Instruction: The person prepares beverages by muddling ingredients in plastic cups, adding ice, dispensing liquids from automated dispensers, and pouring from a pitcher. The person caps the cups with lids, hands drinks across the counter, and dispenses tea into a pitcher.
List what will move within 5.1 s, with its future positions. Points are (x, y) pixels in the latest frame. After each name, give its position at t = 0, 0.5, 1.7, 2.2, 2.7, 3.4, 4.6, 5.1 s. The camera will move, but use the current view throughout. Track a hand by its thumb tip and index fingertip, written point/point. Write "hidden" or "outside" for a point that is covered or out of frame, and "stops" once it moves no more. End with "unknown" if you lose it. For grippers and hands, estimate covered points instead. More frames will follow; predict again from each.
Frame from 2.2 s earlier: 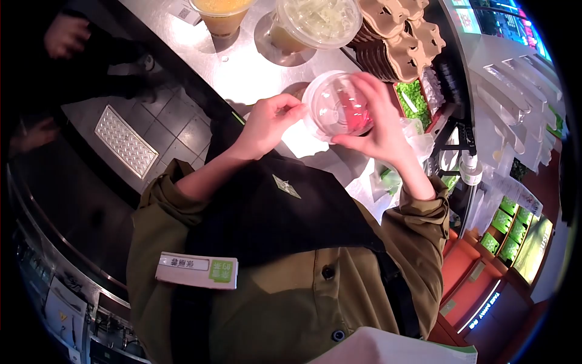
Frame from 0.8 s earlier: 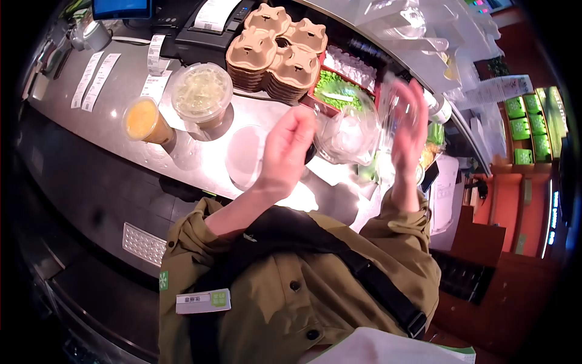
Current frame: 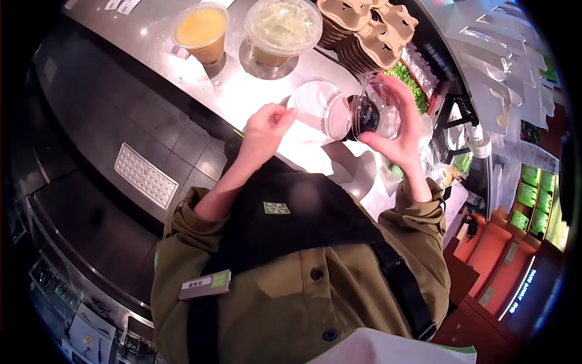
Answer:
clear plastic lid: (375, 109) (324, 101) (309, 108) (313, 106) (308, 95) (348, 73) stops
plastic cup of brown tea: (318, 111) (318, 111) (305, 114) (308, 111) (303, 100) (339, 78) stops
plastic cup of orange drink: (203, 35) (203, 35) (203, 35) (203, 35) (203, 35) (203, 35) (284, 104) (290, 107)
round black barcode scanner: (362, 116) (362, 116) (362, 116) (362, 116) (362, 116) (366, 128) (344, 148) (344, 148)
left hand: (289, 113)/(286, 118) (294, 105)/(289, 117) (289, 95)/(294, 77) (315, 138)/(302, 80) (322, 132)/(305, 68) (273, 90)/(233, 69) (305, 140)/(286, 80) (309, 132)/(286, 77)
right hand: (359, 137)/(385, 82) (318, 131)/(323, 80) (310, 134)/(308, 81) (350, 95)/(327, 82) (313, 101)/(330, 74) (353, 148)/(388, 118) (469, 135)/(482, 117) (498, 16)/(498, 14)

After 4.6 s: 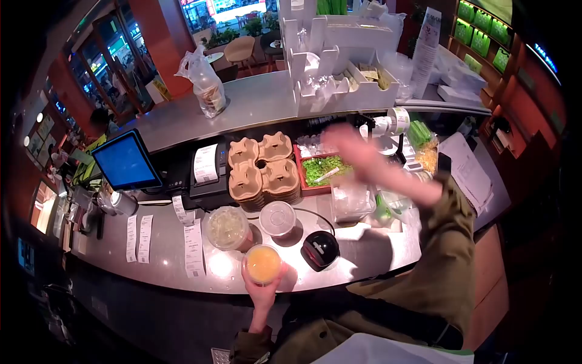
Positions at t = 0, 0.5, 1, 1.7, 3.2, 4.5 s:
plastic cup of orange drink: (263, 266) (270, 263) (273, 257) (275, 266) (280, 263) (266, 264)
white cup lid: hidden hidden hidden (260, 265) (275, 259) (261, 259)
left hand: (281, 275)/(246, 258) (282, 269)/(250, 253) (283, 269)/(251, 254) (245, 258)/(256, 250) (254, 257)/(266, 248) (278, 267)/(251, 264)
right hand: (334, 176)/(328, 153) (287, 49)/(287, 46) (308, 67)/(309, 55) (263, 278)/(244, 254) (272, 273)/(252, 251) (334, 147)/(334, 145)

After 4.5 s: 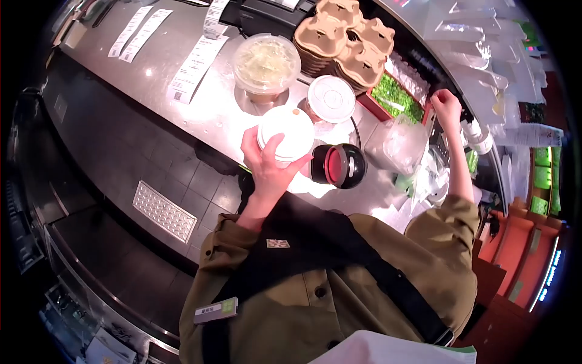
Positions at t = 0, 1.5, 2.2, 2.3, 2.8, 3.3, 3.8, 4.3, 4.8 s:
plastic cup of orange drink: (284, 141) (247, 126) outside outside outside hidden hidden hidden hidden
white cup lid: (286, 132) (243, 104) hidden hidden hidden hidden hidden hidden hidden
left hand: (298, 155)/(276, 130) (259, 144)/(203, 70) unknown
right hand: (433, 98)/(433, 95) (448, 73)/(457, 45) unknown

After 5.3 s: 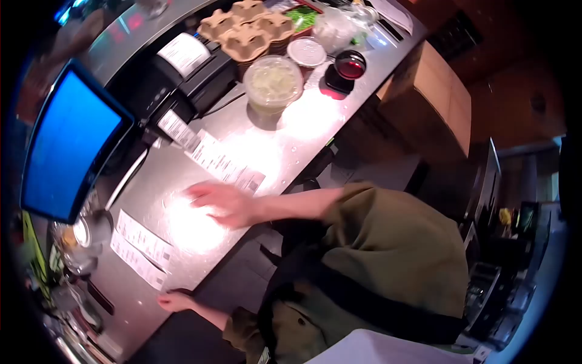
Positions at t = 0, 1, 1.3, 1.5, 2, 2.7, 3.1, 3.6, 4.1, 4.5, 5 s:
printed translucent plastic bag: hidden hidden hidden hidden hidden hidden hidden (363, 29) (369, 20) outside outside
left hand: (157, 295)/(156, 295) (307, 36)/(301, 34) (308, 37)/(301, 34) (308, 39)/(296, 34) (300, 38)/(295, 37) (301, 43)/(292, 40) (299, 46)/(288, 40) (362, 25)/(361, 21) (358, 28)/(354, 21) (352, 2)/(346, 3) outside
right hand: (209, 214)/(196, 200) (321, 33)/(306, 34) (315, 34)/(302, 34) (313, 39)/(306, 32) (304, 49)/(304, 33) (307, 38)/(296, 39) (305, 37)/(296, 35) (371, 30)/(370, 29) (385, 14)/(384, 15) outside outside

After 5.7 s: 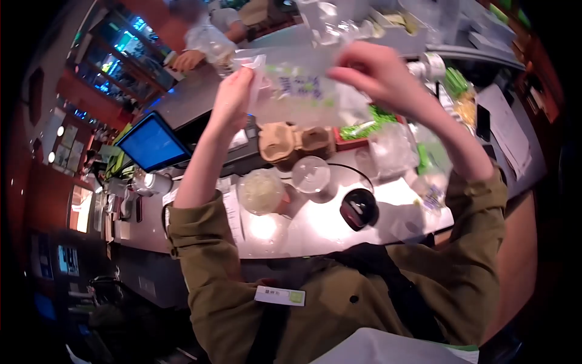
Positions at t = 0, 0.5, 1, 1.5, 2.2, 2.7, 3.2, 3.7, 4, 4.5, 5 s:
printed translucent plastic bag: (298, 87) (160, 101) (170, 85) (176, 77) hidden hidden hidden hidden hidden hidden hidden
printed translucent plastic bag: (431, 189) (431, 189) (431, 189) (431, 189) (431, 189) (431, 189) (428, 165) (423, 142) hidden hidden hidden
left hand: (246, 66)/(263, 74) (147, 98)/(161, 93) (152, 92)/(156, 86) (158, 74)/(157, 69) (172, 64)/(172, 58) (218, 96)/(221, 81) (430, 208)/(433, 198) (415, 194)/(420, 186) (385, 222)/(391, 216) (282, 234)/(283, 227) (211, 282)/(207, 280)
right hand: (339, 70)/(345, 67) (156, 102)/(165, 101) (176, 63)/(175, 67) (180, 63)/(181, 64) (188, 88)/(193, 84) (426, 185)/(441, 182) (440, 203)/(448, 205) (420, 135)/(419, 132) (427, 138)/(428, 137) (421, 129)/(420, 126) (343, 190)/(333, 178)

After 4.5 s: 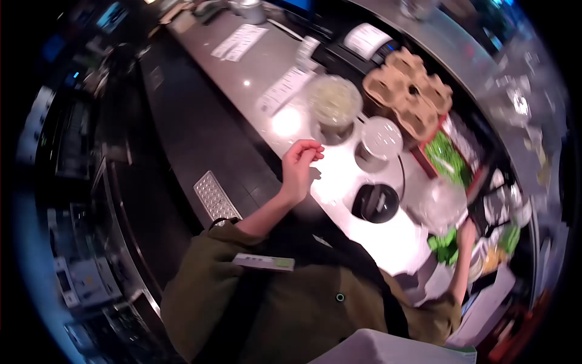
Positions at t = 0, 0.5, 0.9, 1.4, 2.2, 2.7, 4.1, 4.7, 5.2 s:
clear plastic shaker cup: hidden hidden (82, 160) (82, 160) (82, 156) (115, 99) (87, 114) (91, 95) (108, 56)
metal ice scoop: hidden hidden hidden hidden (104, 121) (106, 126) (83, 112) (99, 113) hidden
left hand: (314, 150)/(321, 146) (210, 119)/(209, 114) (122, 148)/(121, 145) (79, 154)/(78, 156) (74, 144)/(74, 147) (103, 103)/(103, 102) (88, 110)/(79, 118) (91, 87)/(85, 99) (107, 55)/(102, 58)
right hand: (464, 222)/(465, 221) (404, 187)/(407, 169) (169, 107)/(171, 108) (141, 76)/(144, 75) (103, 121)/(104, 123) (103, 123)/(104, 123) (83, 111)/(84, 110) (97, 113)/(98, 115) (120, 53)/(121, 55)

